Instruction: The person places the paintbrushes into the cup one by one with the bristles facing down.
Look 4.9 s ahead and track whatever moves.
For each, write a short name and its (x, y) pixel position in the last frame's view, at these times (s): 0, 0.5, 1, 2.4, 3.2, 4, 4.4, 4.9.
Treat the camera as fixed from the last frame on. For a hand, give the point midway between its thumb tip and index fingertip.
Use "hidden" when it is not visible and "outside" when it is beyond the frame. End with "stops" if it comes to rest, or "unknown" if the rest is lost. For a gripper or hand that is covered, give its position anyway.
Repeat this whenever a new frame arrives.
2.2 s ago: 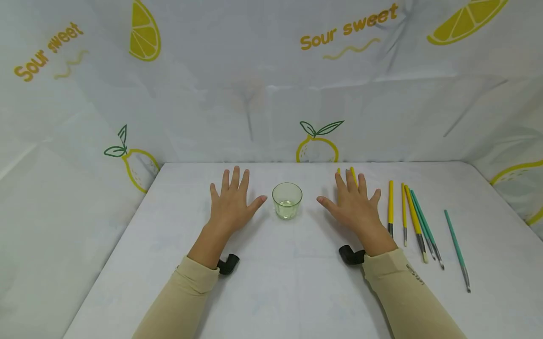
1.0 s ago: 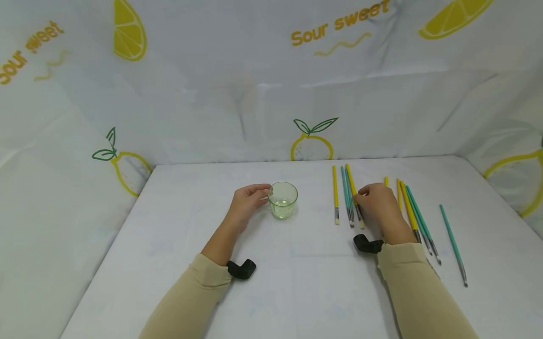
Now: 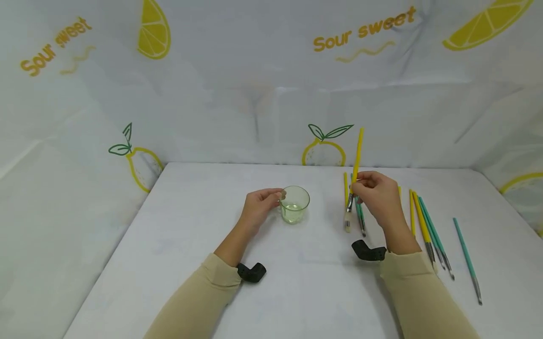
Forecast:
thick yellow paintbrush: (355, 177) (319, 160) (303, 176) (295, 178) stops
thin teal paintbrush: (359, 207) (359, 207) (359, 207) (359, 207) (358, 200) (359, 202) (360, 196) (353, 173)
right hand: (361, 181) (323, 168) (309, 183) (321, 177) (370, 197) (366, 199) (365, 189) (361, 166)

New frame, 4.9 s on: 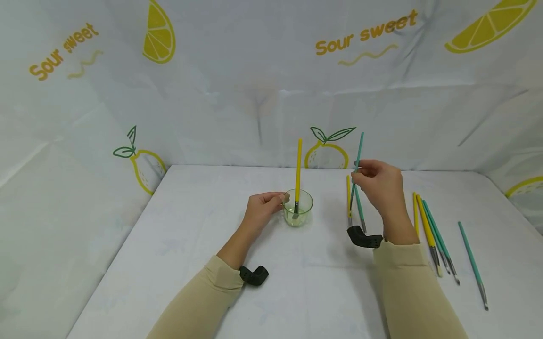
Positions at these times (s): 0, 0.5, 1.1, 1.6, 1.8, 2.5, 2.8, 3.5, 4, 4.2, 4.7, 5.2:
thin teal paintbrush: (356, 175) (332, 166) (310, 181) (307, 186) (304, 185) (300, 184) stops
teal paintbrush: (360, 207) (360, 207) (360, 207) (360, 207) (360, 207) (360, 207) (360, 207) (360, 207) (360, 207) (360, 205) (361, 205) (360, 190)
right hand: (363, 168) (339, 165) (317, 180) (313, 184) (311, 186) (307, 189) (310, 187) (356, 178) (367, 199) (366, 204) (367, 206) (367, 188)

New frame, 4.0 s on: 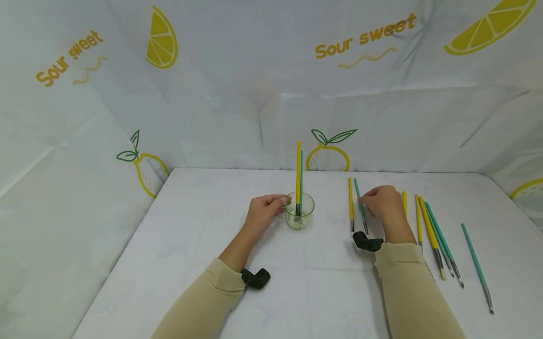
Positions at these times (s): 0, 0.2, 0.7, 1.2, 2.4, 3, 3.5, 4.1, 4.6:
teal paintbrush: (361, 207) (361, 207) (363, 207) (361, 192) (316, 172) (307, 183) stops
right hand: (368, 200) (368, 206) (369, 208) (368, 189) (323, 174) (312, 186) (310, 188) (313, 186) (349, 180)

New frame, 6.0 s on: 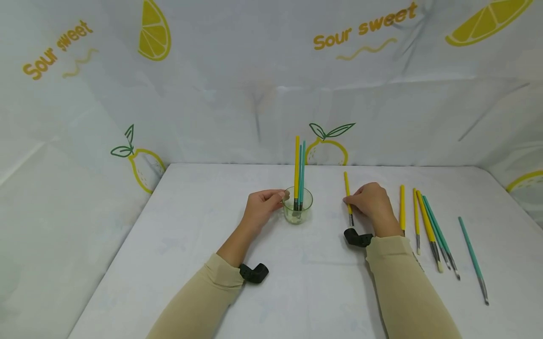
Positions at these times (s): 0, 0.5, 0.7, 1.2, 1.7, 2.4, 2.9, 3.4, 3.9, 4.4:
slim yellow paintbrush: (349, 201) (347, 188) (342, 174) (326, 158) (308, 176) (302, 179) stops
right hand: (357, 203) (355, 189) (350, 173) (331, 165) (313, 184) (308, 187) (312, 185) (386, 188) (410, 217) (406, 217)

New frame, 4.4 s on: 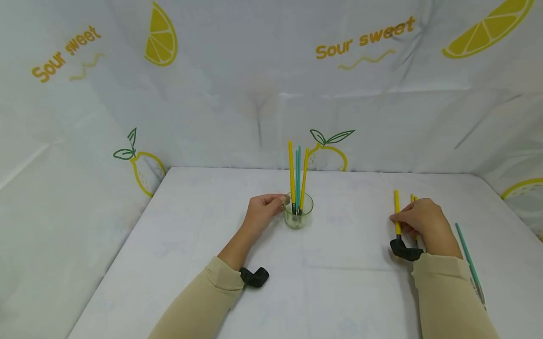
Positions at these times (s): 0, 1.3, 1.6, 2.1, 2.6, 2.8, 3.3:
wide yellow paintbrush: (398, 224) (360, 172) (331, 161) (307, 180) stops
right hand: (404, 223) (366, 174) (334, 164) (312, 182) (308, 184) (308, 184) (317, 182)

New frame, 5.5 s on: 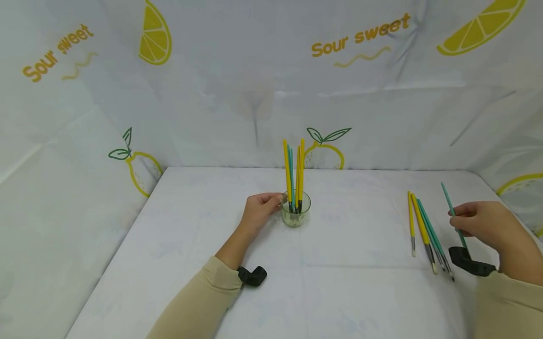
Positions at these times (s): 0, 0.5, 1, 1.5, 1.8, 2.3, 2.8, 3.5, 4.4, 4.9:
long teal paintbrush: hidden (387, 189) (332, 165) (314, 177) (310, 181) (306, 184) stops

